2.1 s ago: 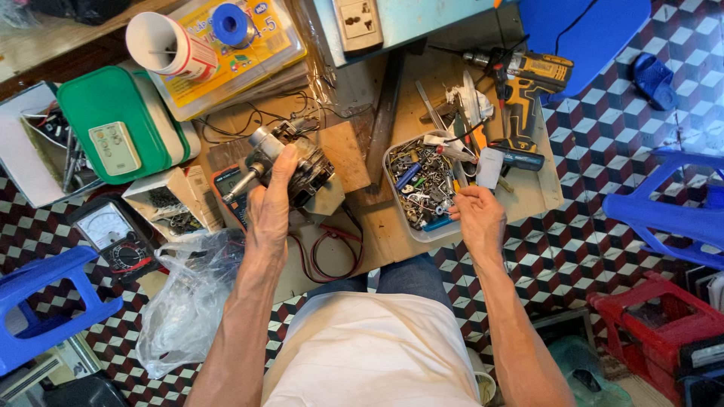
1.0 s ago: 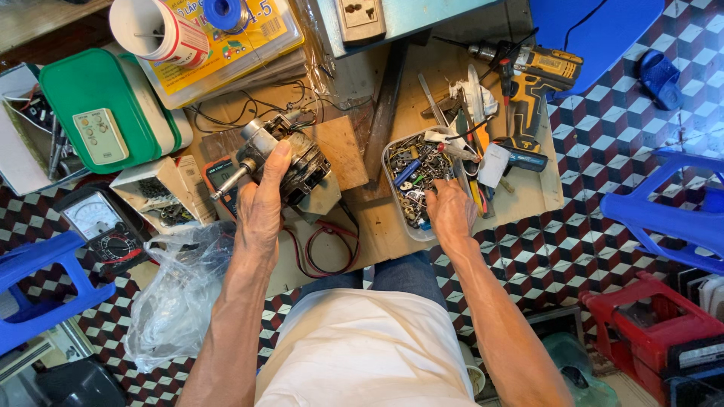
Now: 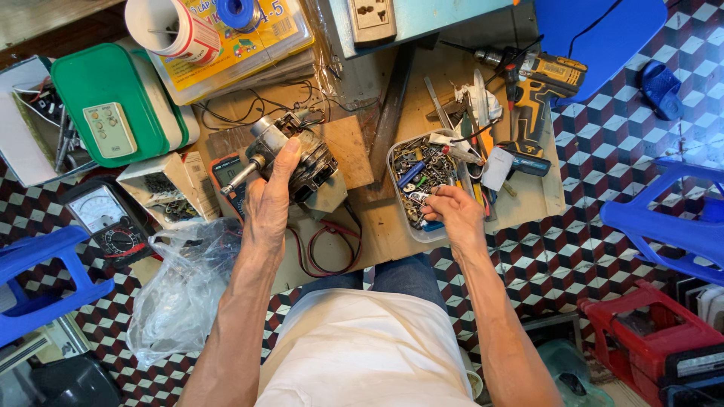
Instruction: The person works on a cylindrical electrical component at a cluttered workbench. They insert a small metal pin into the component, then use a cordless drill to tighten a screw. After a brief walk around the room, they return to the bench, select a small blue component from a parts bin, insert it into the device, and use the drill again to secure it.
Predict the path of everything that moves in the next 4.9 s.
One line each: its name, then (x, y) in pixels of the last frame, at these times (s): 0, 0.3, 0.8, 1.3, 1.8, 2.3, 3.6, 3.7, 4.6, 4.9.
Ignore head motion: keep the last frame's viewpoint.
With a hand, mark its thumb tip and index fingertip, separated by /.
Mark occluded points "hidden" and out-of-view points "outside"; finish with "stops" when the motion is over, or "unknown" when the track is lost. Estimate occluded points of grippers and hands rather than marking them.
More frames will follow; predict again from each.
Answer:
cylindrical metal fan motor: (300, 161) (296, 163) (291, 162) (296, 172) (291, 174) (283, 182) (277, 179) stops
thin metal screw: (420, 198) (417, 198) (432, 200) (353, 209) (368, 202) (386, 193) (407, 205) (408, 206) hidden hidden
left hand: (289, 149)/(284, 142) (286, 151)/(285, 144) (268, 149)/(277, 139) (263, 157)/(273, 149) (259, 164)/(271, 160) (239, 175)/(265, 165) (393, 214)/(398, 200) (397, 217)/(402, 203) (435, 239)/(429, 239) (427, 222)/(418, 242)
right hand: (431, 198)/(432, 189) (446, 195)/(439, 185) (456, 194)/(445, 193) (367, 207)/(351, 208) (380, 201)/(368, 202) (401, 191)/(393, 194) (423, 203)/(408, 224) (426, 205)/(416, 230) (451, 239)/(444, 262) (440, 238)/(432, 259)

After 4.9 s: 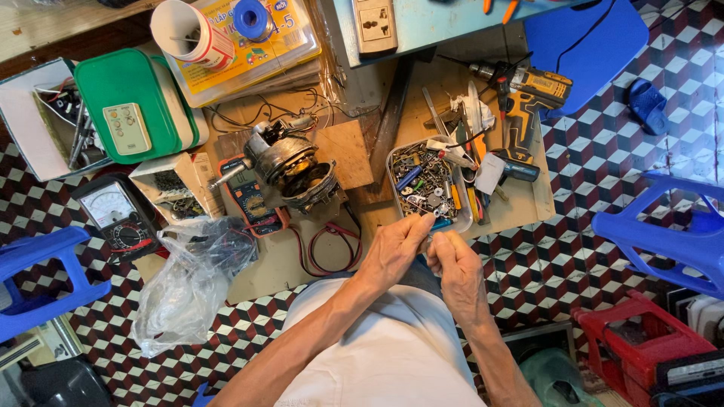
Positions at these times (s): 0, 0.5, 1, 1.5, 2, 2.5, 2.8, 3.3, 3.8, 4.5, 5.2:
cylindrical metal fan motor: (293, 167) (293, 167) (293, 167) (269, 189) (257, 189) (253, 188) (244, 195) (261, 192) (266, 203) (266, 216) (212, 215)
thin metal screw: hidden (441, 229) (440, 222) (315, 221) (298, 215) (293, 207) hidden hidden hidden hidden hidden
left hand: (428, 222)/(419, 242) (420, 204)/(412, 237) (401, 246)/(405, 236) (304, 239)/(264, 203) (283, 226)/(274, 195) (259, 209)/(263, 195) (225, 188)/(238, 184) (262, 174)/(271, 163) (278, 190)/(280, 174) (260, 202)/(276, 184) (179, 207)/(236, 173)
right hand: (440, 238)/(432, 258) (442, 234)/(445, 227) (448, 231)/(443, 217) (324, 232)/(320, 224) (304, 222)/(305, 218) (298, 210)/(298, 208) (298, 212)/(297, 208) (305, 208)/(304, 205) (311, 212)/(312, 208) (301, 227)/(307, 219) (348, 238)/(342, 230)

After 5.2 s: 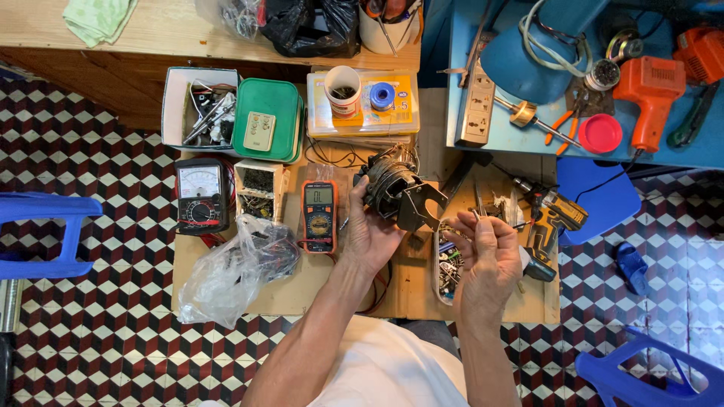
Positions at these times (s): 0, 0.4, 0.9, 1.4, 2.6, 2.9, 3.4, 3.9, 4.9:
cylindrical metal fan motor: (393, 190) (384, 191) (381, 190) (388, 192) (406, 202) (396, 193) (389, 196) (389, 198) (382, 186)
left hand: (364, 180)/(394, 175) (353, 183)/(378, 174) (353, 184)/(375, 175) (360, 185)/(382, 174) (378, 202)/(390, 180) (360, 188)/(387, 173) (354, 190)/(387, 175) (353, 192)/(381, 174) (352, 185)/(384, 175)
right hand: (485, 229)/(479, 225) (418, 200)/(418, 192) (437, 198)/(435, 183) (443, 234)/(464, 185) (428, 235)/(436, 204) (427, 223)/(423, 206) (431, 217)/(412, 212) (430, 223)/(416, 218) (446, 210)/(419, 222)

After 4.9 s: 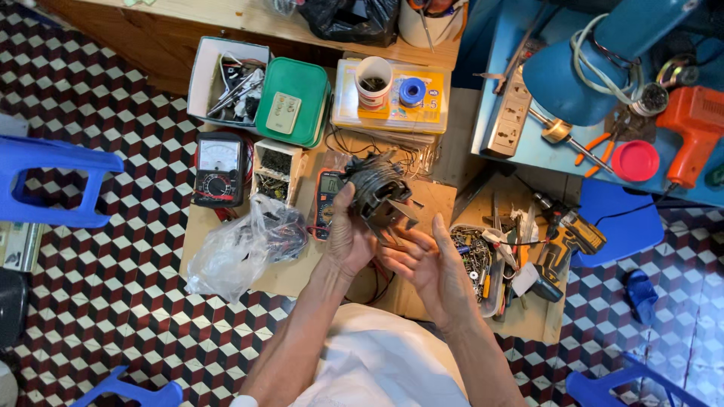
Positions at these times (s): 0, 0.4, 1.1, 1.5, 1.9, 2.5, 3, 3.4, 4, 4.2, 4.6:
cylindrical metal fan motor: (379, 189) (392, 191) (431, 203) (440, 204) (440, 205) (445, 206) (441, 203) (443, 205) (452, 210) (455, 209) (459, 211)
thin metal screw: hidden (436, 211) (462, 197) (468, 201) (470, 203) (474, 205) (466, 203) (472, 203) hidden hidden hidden
left hand: (347, 184)/(383, 178) (356, 172)/(399, 170) (407, 191)/(434, 192) (422, 194)/(442, 190) (429, 209)/(438, 200) (432, 199)/(444, 193) (427, 198)/(441, 195) (429, 199)/(441, 195) (443, 201)/(450, 197) (447, 199)/(454, 196) (449, 204)/(459, 201)
right hand: (440, 223)/(411, 231) (437, 222)/(444, 208) (472, 203)/(468, 199) (476, 209)/(472, 210) (479, 210)/(473, 212) (481, 204)/(478, 198) (471, 210)/(469, 210) (477, 207)/(476, 209) (492, 216)/(492, 219) (496, 215)/(499, 217) (498, 218)/(502, 219)

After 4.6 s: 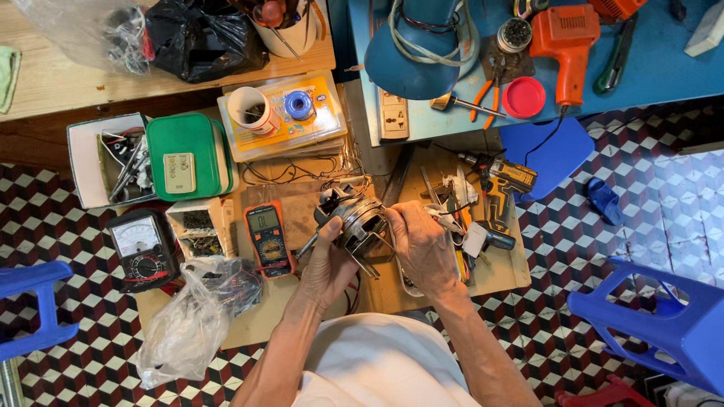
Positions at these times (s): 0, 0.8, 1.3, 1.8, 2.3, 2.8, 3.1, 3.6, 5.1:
cylindrical metal fan motor: (355, 219) (355, 221) (354, 219) (350, 219) (344, 226) (328, 235) (314, 234) (319, 230) (285, 219)
yellow and black cordless drill: (506, 184) (506, 184) (506, 184) (511, 191) (516, 188) (490, 235) (492, 301) (601, 398) (433, 303)
left hand: (337, 220)/(357, 207) (339, 221)/(356, 206) (339, 217)/(358, 204) (324, 210)/(347, 201) (319, 216)/(337, 210) (300, 224)/(324, 217) (288, 220)/(310, 210) (293, 219)/(316, 210) (245, 203)/(288, 198)
right hand: (391, 213)/(396, 212) (393, 211)/(396, 210) (391, 210)/(392, 213) (505, 207)/(523, 209) (497, 205)/(510, 195) (495, 256)/(514, 242) (478, 320)/(508, 315) (560, 380)/(596, 383) (399, 320)/(402, 311)

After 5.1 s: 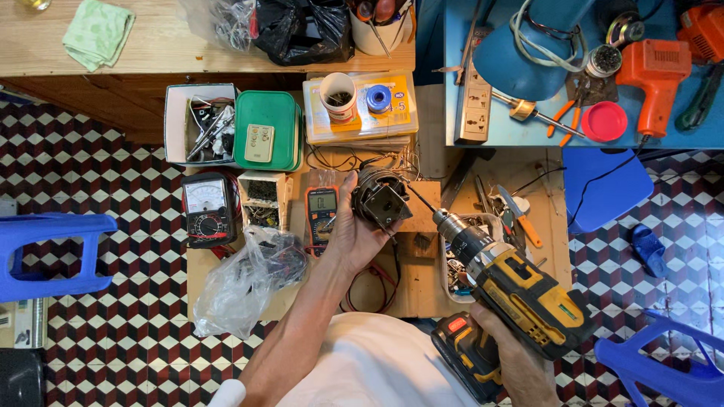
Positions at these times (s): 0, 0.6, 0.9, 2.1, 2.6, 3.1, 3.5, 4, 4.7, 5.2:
yellow and black cordless drill: (515, 300) (521, 292) (521, 292) (506, 296) (519, 299) (517, 297) (515, 295) (503, 296) (524, 306) (517, 318)
left hand: (349, 174)/(384, 178) (348, 172)/(388, 178) (348, 173)/(387, 179) (359, 173)/(391, 178) (358, 175)/(389, 179) (357, 175)/(390, 180) (359, 174)/(390, 180) (366, 176)/(391, 182) (356, 179)/(387, 180) (357, 181)/(392, 181)
right hand: (480, 310)/(480, 303) (481, 302)/(481, 298) (481, 302)/(479, 299) (470, 308)/(476, 300) (477, 308)/(482, 299) (478, 308)/(483, 297) (478, 308)/(481, 299) (465, 306)/(472, 297) (477, 307)/(477, 292) (471, 309)/(473, 295)

